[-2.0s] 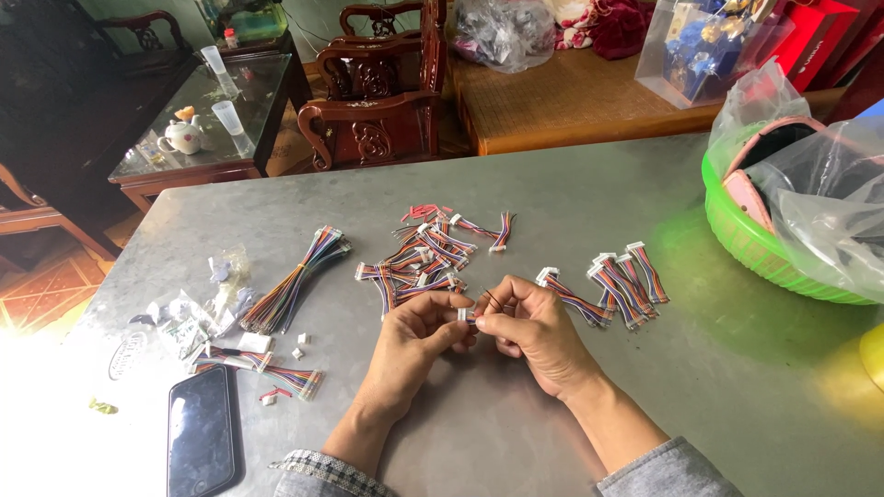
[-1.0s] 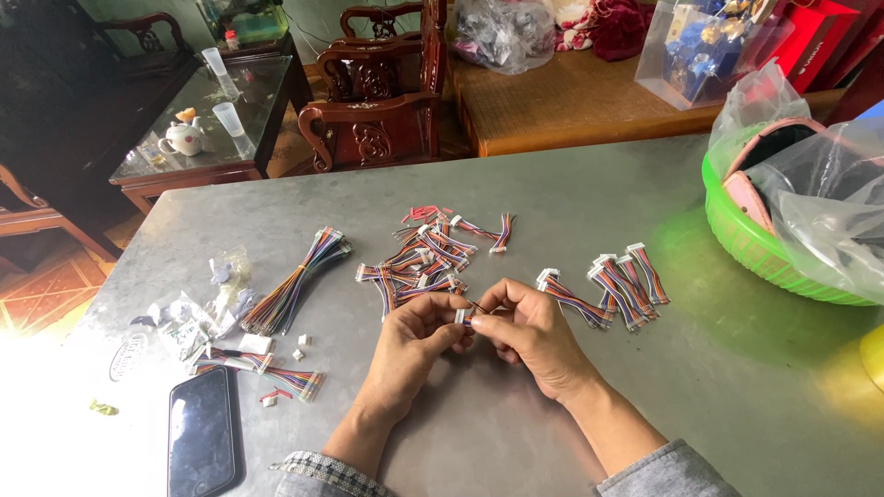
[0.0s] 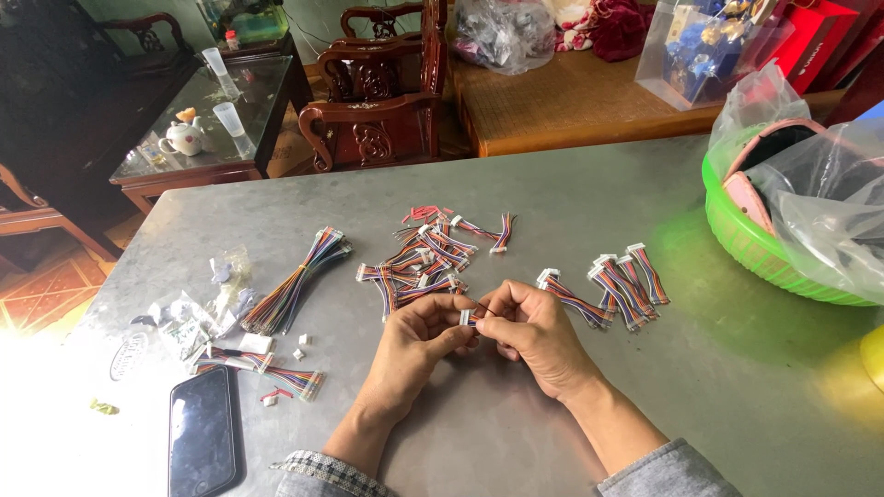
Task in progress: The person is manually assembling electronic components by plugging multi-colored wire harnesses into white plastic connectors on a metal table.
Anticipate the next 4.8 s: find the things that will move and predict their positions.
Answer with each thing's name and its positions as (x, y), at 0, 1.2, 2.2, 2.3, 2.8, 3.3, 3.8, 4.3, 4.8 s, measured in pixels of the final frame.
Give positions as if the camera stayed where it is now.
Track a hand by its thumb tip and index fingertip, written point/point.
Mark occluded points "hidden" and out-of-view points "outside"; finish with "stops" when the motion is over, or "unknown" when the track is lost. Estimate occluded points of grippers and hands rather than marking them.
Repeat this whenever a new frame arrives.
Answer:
multi-colored wire harness: hidden hidden hidden hidden hidden hidden (465, 372) (471, 291) (493, 286)
pile of wire harnesses: (427, 261) (427, 261) (427, 261) (427, 261) (425, 260) (436, 276) (437, 308) (401, 289) (401, 289)
left hand: (474, 330)/(477, 310) (474, 333)/(479, 313) (425, 313)/(413, 270) (433, 316)/(413, 269) (434, 318)/(415, 271) (422, 319)/(413, 282) (417, 310)/(409, 281) (449, 330)/(440, 352) (473, 342)/(468, 332)
right hand: (478, 324)/(495, 325) (482, 327)/(498, 329) (508, 285)/(510, 270) (496, 269)/(498, 247) (449, 256)/(442, 246) (450, 237)/(426, 224) (503, 304)/(494, 298) (485, 296)/(495, 304) (478, 300)/(482, 313)

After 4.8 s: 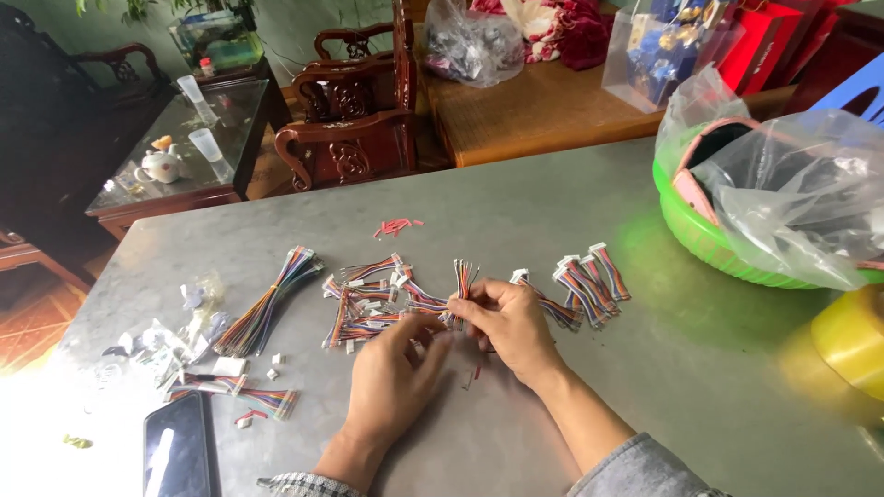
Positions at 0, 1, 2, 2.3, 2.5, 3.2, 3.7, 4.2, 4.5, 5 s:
multi-colored wire harness: (464, 287) (469, 292) (470, 294) (457, 300) (452, 305) (454, 308) stops
left hand: (447, 343)/(443, 333) (457, 329)/(459, 350) (437, 327)/(436, 328) (428, 312)/(436, 310) (430, 316)/(435, 314) (423, 314)/(435, 293) (426, 314)/(439, 299) (425, 315)/(440, 303) (425, 317)/(439, 304) (428, 318)/(436, 310)
right hand: (450, 301)/(455, 314) (451, 300)/(465, 311) (461, 308)/(466, 305) (455, 311)/(458, 309) (449, 317)/(456, 318) (447, 318)/(453, 322) stops

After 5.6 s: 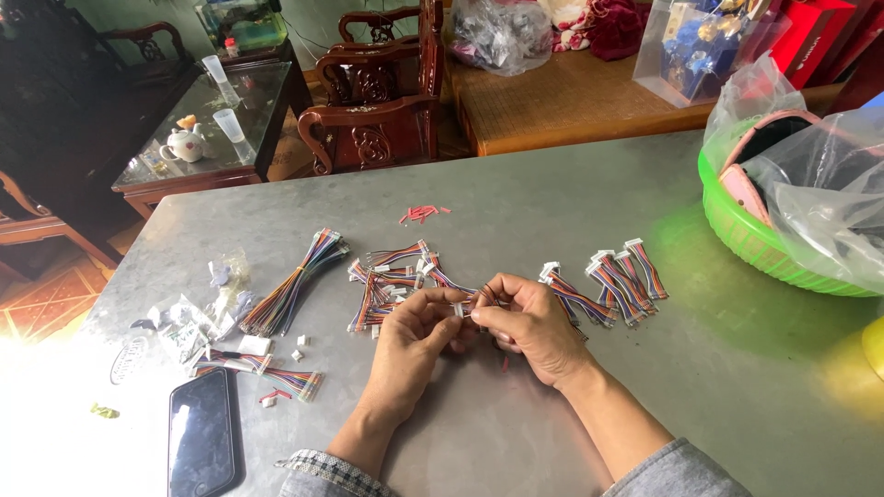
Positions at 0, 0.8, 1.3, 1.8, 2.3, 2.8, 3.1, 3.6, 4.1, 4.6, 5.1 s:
left hand: (458, 319)/(463, 300) (452, 321)/(462, 303) (459, 307)/(462, 314) (461, 321)/(464, 301) (461, 321)/(466, 306) (462, 310)/(464, 316) (463, 310)/(466, 317) (462, 323)/(466, 300) (460, 322)/(463, 304) (461, 308)/(462, 318) (463, 323)/(468, 302)

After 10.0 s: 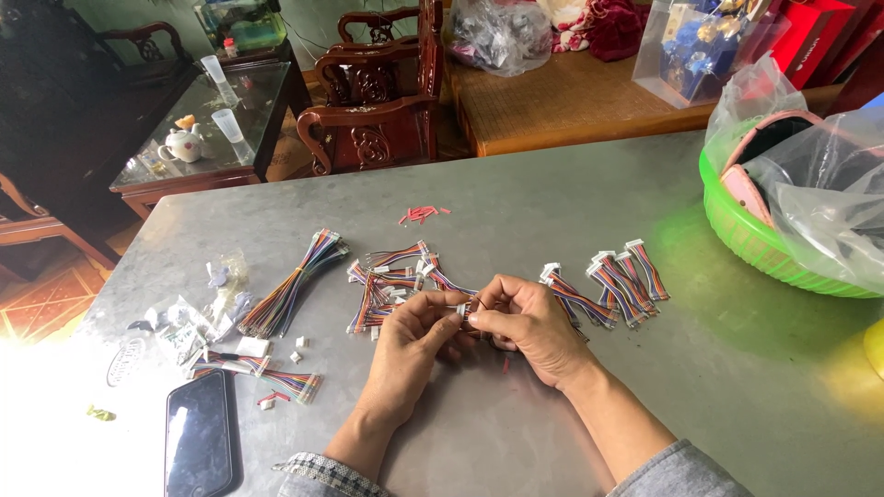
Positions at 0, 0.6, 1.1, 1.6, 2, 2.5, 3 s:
multi-colored wire harness: (477, 306) (475, 307) (475, 309) (474, 309) (498, 295) (590, 296) (590, 296)
white plastic connector: (463, 311) (461, 312) (462, 312) (461, 312) (483, 291) (575, 272) (575, 272)
left hand: (459, 314)/(466, 303) (458, 318)/(462, 305) (458, 317)/(465, 305) (458, 317)/(465, 304) (436, 300)/(441, 289) (386, 288)/(396, 276) (405, 298)/(408, 296)
right hand: (472, 318)/(487, 318) (476, 316)/(489, 318) (476, 322)/(494, 324) (475, 323)/(491, 324) (488, 296)/(499, 301) (466, 348)/(478, 328) (474, 332)/(477, 298)

